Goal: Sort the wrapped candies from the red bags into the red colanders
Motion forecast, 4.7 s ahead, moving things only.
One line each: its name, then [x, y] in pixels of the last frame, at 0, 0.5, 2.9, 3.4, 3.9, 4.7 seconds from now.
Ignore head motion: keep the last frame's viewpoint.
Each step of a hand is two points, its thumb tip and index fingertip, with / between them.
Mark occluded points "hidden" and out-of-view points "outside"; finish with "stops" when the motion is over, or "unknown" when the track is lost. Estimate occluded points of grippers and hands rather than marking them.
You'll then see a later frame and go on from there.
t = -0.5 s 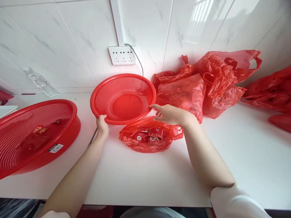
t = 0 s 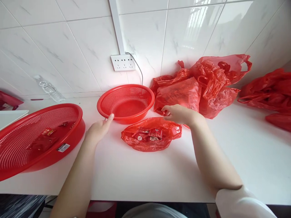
small red colander: [126, 104] [113, 101] stops
large red colander: [40, 139] [40, 139] [29, 148] [28, 139] [35, 128] [35, 128]
red plastic bag of candies: [150, 135] [146, 132] [147, 136] [147, 136] [147, 136] [150, 127]
right hand: [166, 118]/[163, 112] [177, 113]/[174, 111] [78, 142]/[78, 144] [70, 143]/[68, 145] [111, 146]/[96, 128] [192, 86]/[196, 62]

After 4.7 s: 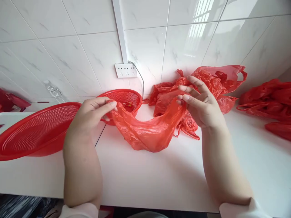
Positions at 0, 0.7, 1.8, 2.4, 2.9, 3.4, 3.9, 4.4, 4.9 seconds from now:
red plastic bag of candies: [149, 132] [149, 123] [151, 127] [150, 125] [150, 126] [150, 134] [147, 139] [147, 132] [147, 134]
left hand: [116, 108]/[112, 113] [129, 114]/[123, 92] [144, 133]/[142, 131] [145, 115]/[150, 120] [141, 108]/[141, 111] [159, 126]/[159, 125] [151, 113]/[153, 125] [149, 111]/[155, 112] [148, 112]/[149, 115]
right hand: [188, 96]/[191, 75] [174, 107]/[180, 85] [162, 133]/[160, 127] [160, 122]/[161, 122] [158, 119]/[154, 115] [151, 125]/[152, 122] [162, 116]/[159, 116] [160, 121]/[156, 121] [152, 126]/[145, 113]

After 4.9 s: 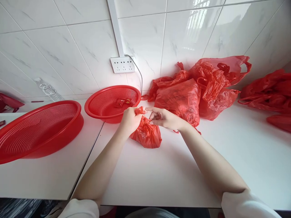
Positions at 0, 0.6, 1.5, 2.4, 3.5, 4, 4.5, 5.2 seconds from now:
red plastic bag of candies: [146, 132] [148, 130] [156, 126] [278, 135] outside stops
thin red plastic bag: [172, 79] [172, 79] [172, 79] [172, 79] [172, 79] [171, 92] [159, 91] [141, 131]
left hand: [146, 109]/[148, 112] [142, 104]/[147, 102] [137, 114]/[136, 114] [123, 106]/[124, 104] [125, 109]/[125, 107] [126, 111]/[125, 108] unknown
right hand: [152, 124]/[143, 110] [165, 101]/[167, 107] [184, 109]/[189, 111] [270, 117]/[289, 116] [200, 82]/[195, 80] [176, 77]/[175, 82] [179, 88]/[181, 75] [151, 132]/[147, 131]

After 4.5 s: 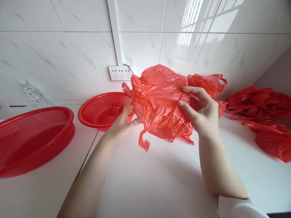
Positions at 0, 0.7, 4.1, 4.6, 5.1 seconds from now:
small red colander: [105, 111] [105, 111] [105, 111] [105, 111] [117, 108]
thin red plastic bag: [161, 103] [144, 143] [145, 144] [147, 145] [149, 148]
right hand: [181, 102]/[182, 90] [154, 143]/[150, 143] [165, 141]/[151, 139] [163, 145]/[149, 142] [158, 149]/[148, 140]

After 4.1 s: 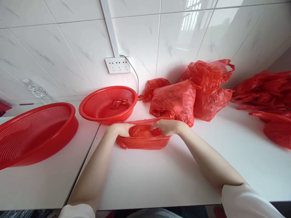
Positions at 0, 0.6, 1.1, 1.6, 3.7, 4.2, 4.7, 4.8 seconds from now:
small red colander: [108, 105] [108, 105] [116, 102] [125, 90] [133, 86] [146, 82] [140, 84] [140, 85]
thin red plastic bag: [143, 136] [144, 136] [145, 139] [142, 141] [150, 142] stops
small dark red candy: hidden hidden hidden [140, 114] [140, 114] [145, 117] [144, 125] [143, 124]
left hand: [131, 143]/[138, 130] [113, 113]/[122, 129] [107, 122]/[107, 123] [117, 121]/[120, 116] [128, 124]/[129, 121] [132, 126]/[133, 126] [130, 125]/[131, 125] [130, 125]/[131, 125]
right hand: [163, 133]/[150, 132] [162, 137]/[148, 134] [156, 140]/[146, 132] [148, 147]/[139, 141] [153, 129]/[150, 133] [147, 123]/[143, 123] [145, 127]/[141, 125] [146, 129]/[141, 127]

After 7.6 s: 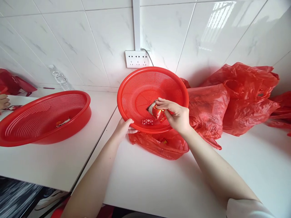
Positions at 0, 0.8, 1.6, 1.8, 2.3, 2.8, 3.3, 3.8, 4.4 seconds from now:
red candy packet with wedding couple picture: [156, 110] [152, 112] [152, 113] [151, 112] [155, 104] [172, 97] [166, 101] [165, 105] [163, 108]
right hand: [164, 109]/[156, 108] [165, 115]/[161, 113] [154, 120]/[159, 114] [153, 117]/[157, 121] [158, 108]/[158, 111] [162, 105]/[163, 101] [158, 106]/[158, 104] stops

